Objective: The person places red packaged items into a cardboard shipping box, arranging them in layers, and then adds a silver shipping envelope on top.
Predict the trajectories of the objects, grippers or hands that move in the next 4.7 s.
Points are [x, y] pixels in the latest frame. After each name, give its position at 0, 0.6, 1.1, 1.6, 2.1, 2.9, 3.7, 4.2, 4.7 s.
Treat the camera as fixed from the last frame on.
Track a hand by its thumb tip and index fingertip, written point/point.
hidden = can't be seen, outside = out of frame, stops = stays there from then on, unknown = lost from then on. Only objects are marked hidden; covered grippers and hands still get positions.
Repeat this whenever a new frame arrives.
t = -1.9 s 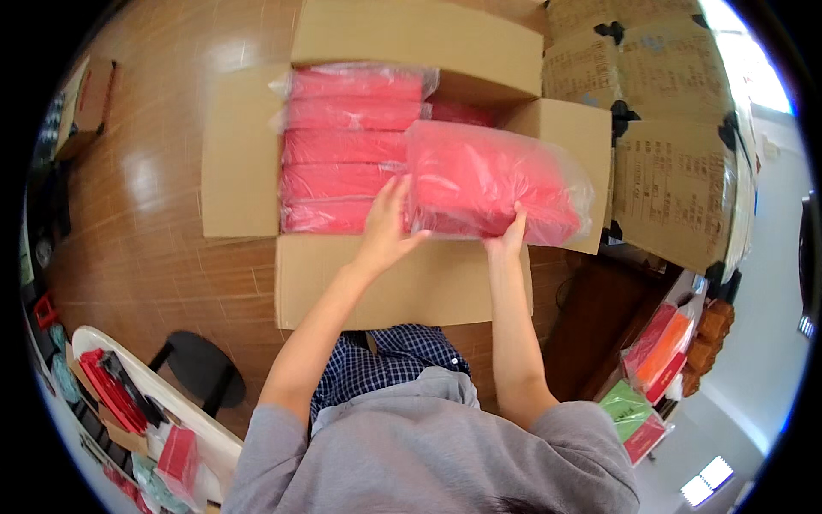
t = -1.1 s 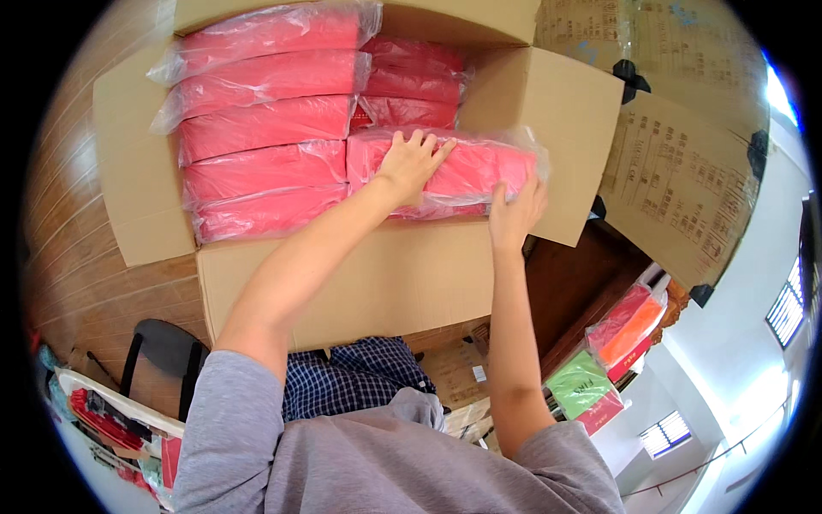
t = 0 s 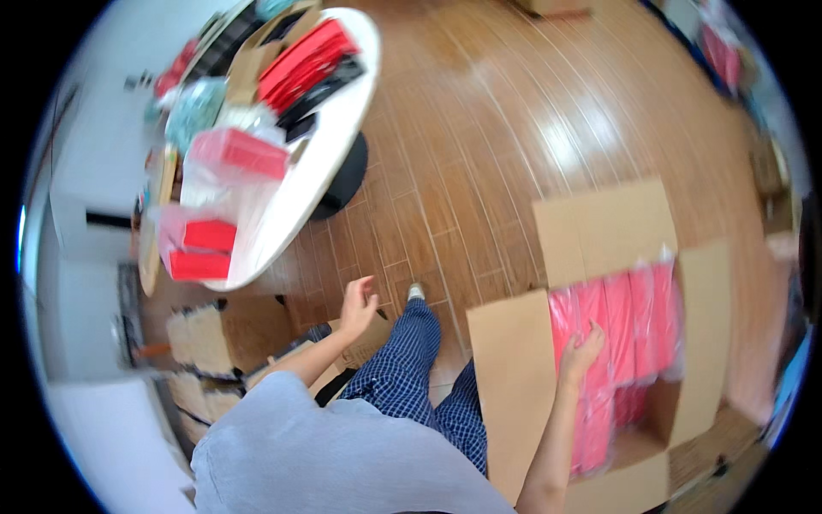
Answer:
red box in plastic wrap: [239, 155] [240, 142] [199, 135] [682, 346] outside [633, 482] [732, 424] stops
left hand: [375, 297]/[370, 278] [290, 334]/[284, 330] [251, 280]/[247, 272] [345, 237]/[363, 227] [481, 364]/[485, 356] [541, 303]/[532, 302] [428, 313]/[427, 305] [431, 317]/[431, 302] [234, 399]/[233, 407]
right hand: [579, 335]/[595, 322] [223, 150]/[215, 112] [166, 131]/[181, 86] unknown

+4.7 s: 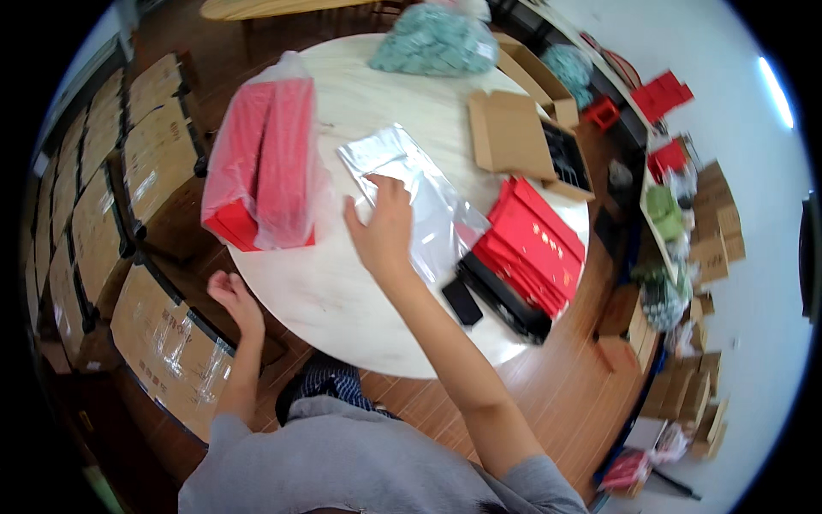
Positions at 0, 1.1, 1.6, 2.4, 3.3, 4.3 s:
red box in plastic wrap: [288, 161] [513, 365] outside outside outside hidden
left hand: [234, 276]/[222, 273] [450, 293]/[460, 306] outside/[462, 512] [400, 510]/[401, 506] [387, 493]/[387, 488] [279, 436]/[280, 430]
right hand: [351, 202]/[373, 178] [525, 432]/[559, 393] outside outside outside [309, 261]/[358, 227]

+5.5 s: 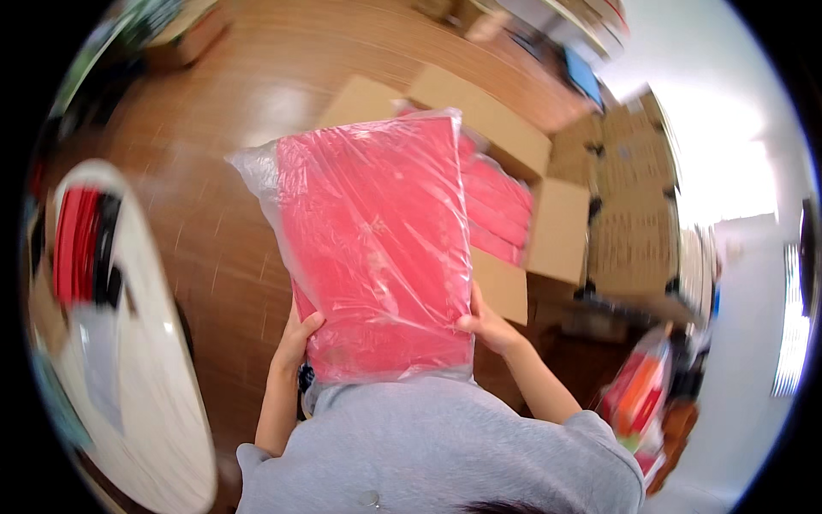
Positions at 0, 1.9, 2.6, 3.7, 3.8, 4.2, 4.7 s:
red box in plastic wrap: [375, 251] [496, 157] [507, 159] [510, 171] [501, 170] [501, 175] [501, 179]
left hand: [319, 313]/[311, 280] [456, 189]/[455, 186] [460, 159]/[454, 155] [488, 152]/[484, 137] [476, 155]/[470, 140] [478, 165]/[477, 149] [474, 173]/[493, 158]
right hand: [450, 324]/[464, 259] [522, 173]/[519, 147] [512, 177]/[505, 155] [524, 193]/[528, 171] [520, 193]/[521, 170] [508, 199]/[512, 178] [517, 199]/[527, 177]

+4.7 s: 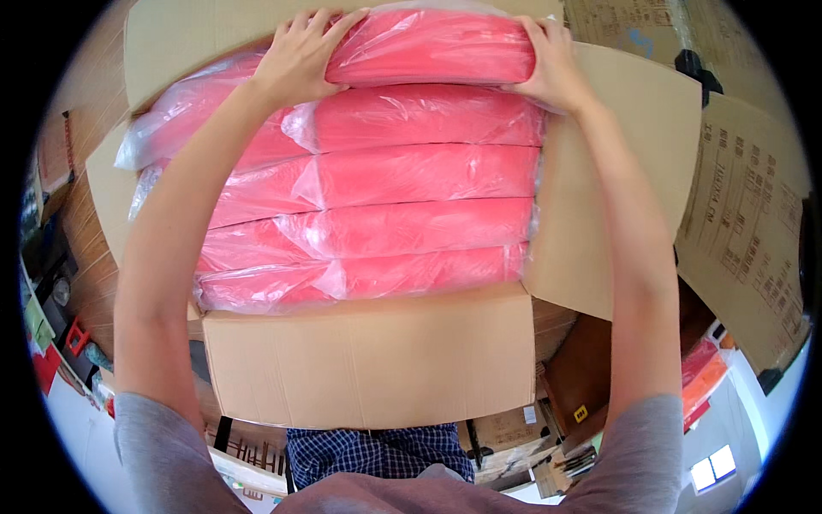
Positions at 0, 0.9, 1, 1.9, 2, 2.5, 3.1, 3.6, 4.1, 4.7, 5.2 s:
silver foil envelope: hidden hidden hidden [202, 483] [202, 483] [200, 474] [171, 495] hidden [339, 154] [463, 178] hidden
left hand: [341, 78]/[369, 9] [363, 96]/[348, 41] [383, 96]/[368, 44] [249, 484]/[250, 480] [242, 486]/[244, 476] [222, 465]/[224, 460] outside unknown
right hand: [507, 76]/[521, 9] [447, 86]/[481, 41] [459, 93]/[487, 52] [118, 374]/[112, 362] [141, 435]/[136, 429] [211, 472]/[203, 470] [148, 485]/[148, 470] outside/[279, 486] [371, 320]/[408, 291] [484, 266]/[554, 258] unknown

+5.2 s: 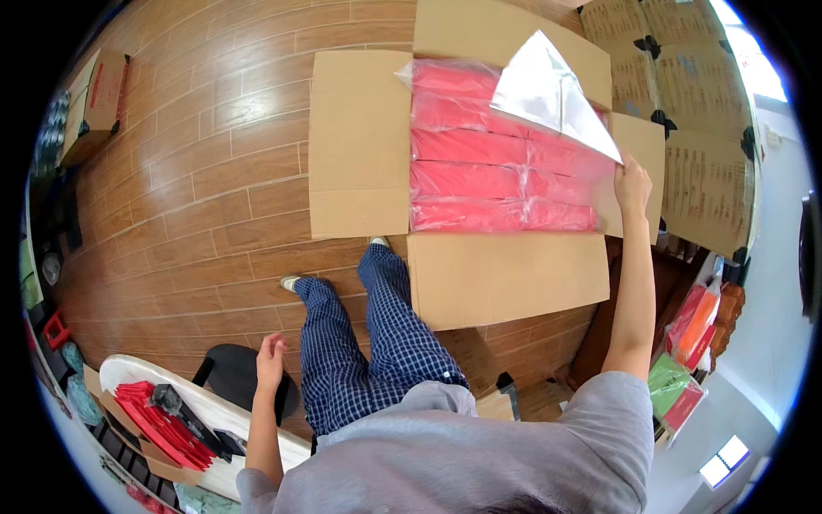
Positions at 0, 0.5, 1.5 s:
silver foil envelope: [552, 96] [533, 140] hidden
left hand: [280, 342]/[279, 335] [253, 369]/[254, 360] [202, 486]/[214, 467]
right hand: [619, 165]/[617, 153] [494, 201]/[498, 184] [128, 415]/[141, 392]

